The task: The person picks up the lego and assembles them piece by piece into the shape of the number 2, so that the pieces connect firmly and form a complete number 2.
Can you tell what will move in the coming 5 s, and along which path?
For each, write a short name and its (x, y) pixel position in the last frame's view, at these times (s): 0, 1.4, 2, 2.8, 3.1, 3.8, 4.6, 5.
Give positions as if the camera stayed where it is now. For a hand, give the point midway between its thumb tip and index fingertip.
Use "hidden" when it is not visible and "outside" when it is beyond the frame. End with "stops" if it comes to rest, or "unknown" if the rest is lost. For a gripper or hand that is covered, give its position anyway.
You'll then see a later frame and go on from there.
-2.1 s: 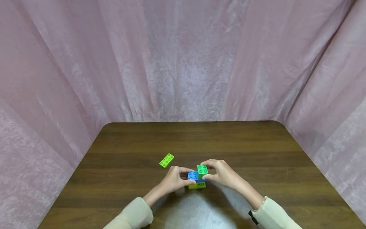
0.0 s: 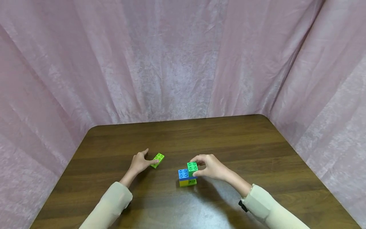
lime green flat lego plate: (157, 160) (156, 159) (154, 157) (165, 153) (170, 151) (182, 158) (188, 166) (187, 166)
left hand: (151, 154) (152, 161) (150, 158) (163, 153) (167, 153) (179, 159) (186, 166) (185, 166)

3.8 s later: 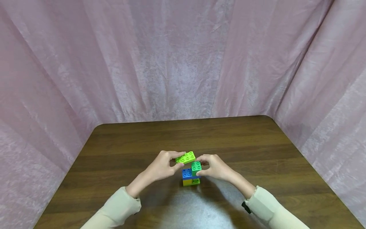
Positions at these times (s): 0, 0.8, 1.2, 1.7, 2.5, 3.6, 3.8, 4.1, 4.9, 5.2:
lime green flat lego plate: (186, 158) (192, 166) stops
left hand: (183, 158) (190, 166) stops

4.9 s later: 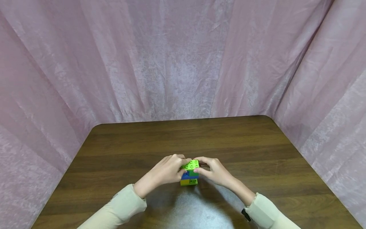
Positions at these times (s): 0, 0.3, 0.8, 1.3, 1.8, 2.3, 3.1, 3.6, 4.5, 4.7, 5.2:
lime green flat lego plate: (191, 165) (191, 165) (190, 165) (189, 165) (188, 166) (188, 166) (187, 162) (189, 143) (189, 131) (189, 130) (186, 129)
multicolored lego brick assembly: (189, 177) (189, 177) (189, 178) (189, 177) (189, 178) (188, 177) (187, 174) (187, 160) (190, 150) (189, 149) (188, 147)
left hand: (187, 165) (187, 166) (187, 166) (181, 168) (182, 175) (182, 177) (181, 171) (181, 154) stops
right hand: (191, 165) (191, 164) (191, 164) (191, 165) (191, 166) (191, 166) (190, 161) (191, 145) (193, 132) (194, 131) (191, 126)

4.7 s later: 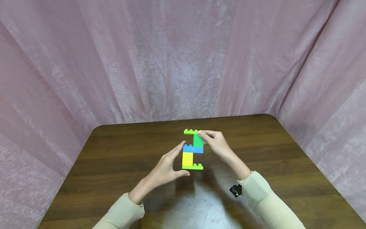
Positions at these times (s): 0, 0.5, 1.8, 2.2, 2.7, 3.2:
lime green flat lego plate: (192, 132) (189, 131) (187, 127) (187, 132) (187, 140) (187, 144)
multicolored lego brick assembly: (193, 151) (191, 149) (189, 144) (188, 148) (188, 153) (187, 156)
left hand: (186, 157) (184, 154) (181, 150) (181, 153) (181, 157) (181, 160)
right hand: (197, 132) (193, 127) (191, 134) (190, 138) (190, 144) (190, 147)

